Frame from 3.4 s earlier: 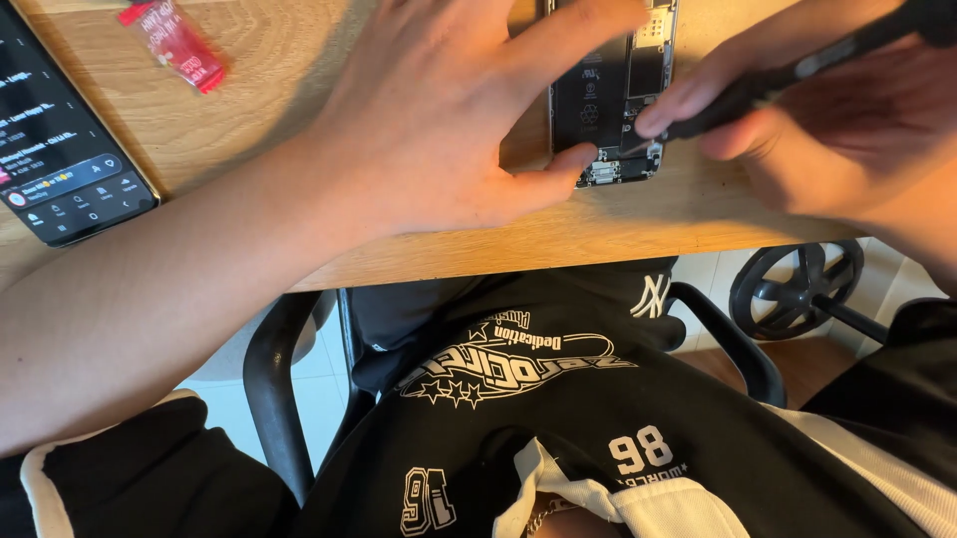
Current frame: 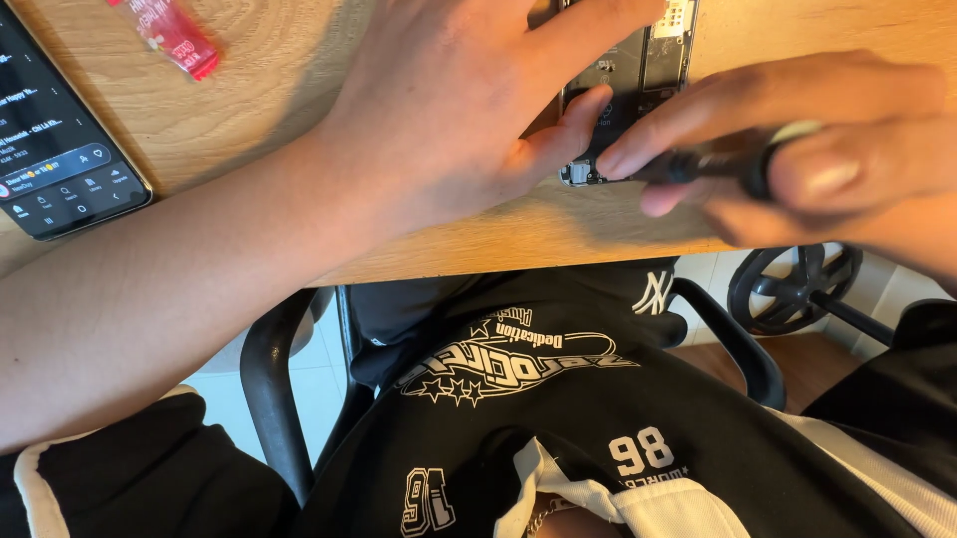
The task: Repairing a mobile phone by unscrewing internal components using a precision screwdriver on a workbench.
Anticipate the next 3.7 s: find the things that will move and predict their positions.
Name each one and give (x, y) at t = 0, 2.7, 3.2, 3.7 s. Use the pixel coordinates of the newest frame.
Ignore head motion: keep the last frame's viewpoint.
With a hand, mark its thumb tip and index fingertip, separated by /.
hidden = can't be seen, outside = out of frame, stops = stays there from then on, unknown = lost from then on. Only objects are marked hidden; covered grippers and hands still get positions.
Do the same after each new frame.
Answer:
black precision screwdriver: (710, 163) (740, 170) (738, 160) (724, 128)
right hand: (789, 175)/(634, 157) (792, 187)/(726, 158) (827, 191)/(753, 123) (686, 182)/(729, 123)

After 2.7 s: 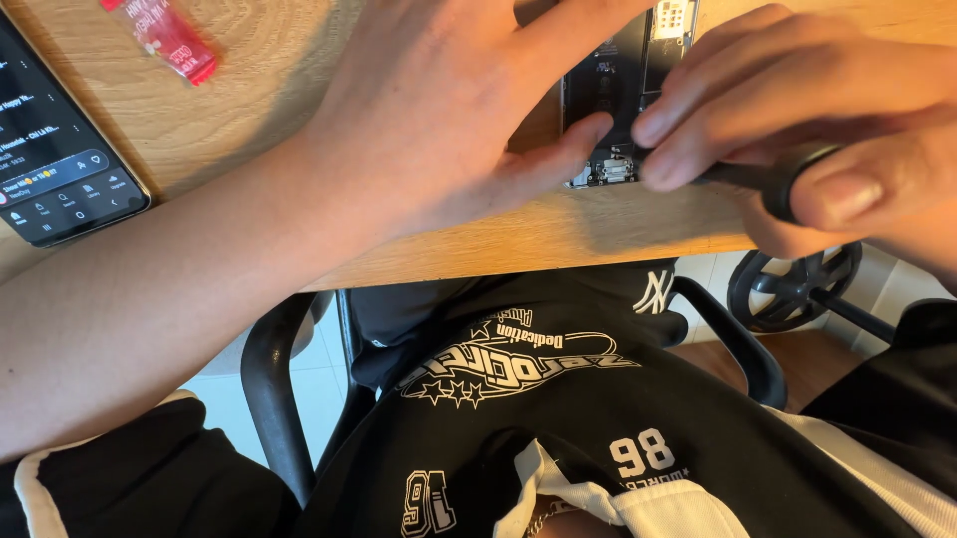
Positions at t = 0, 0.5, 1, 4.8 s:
black precision screwdriver: (733, 173) (732, 163) (717, 131) (654, 183)
right hand: (785, 190)/(719, 161) (820, 193)/(746, 125) (680, 184)/(721, 127) (621, 195)/(727, 171)

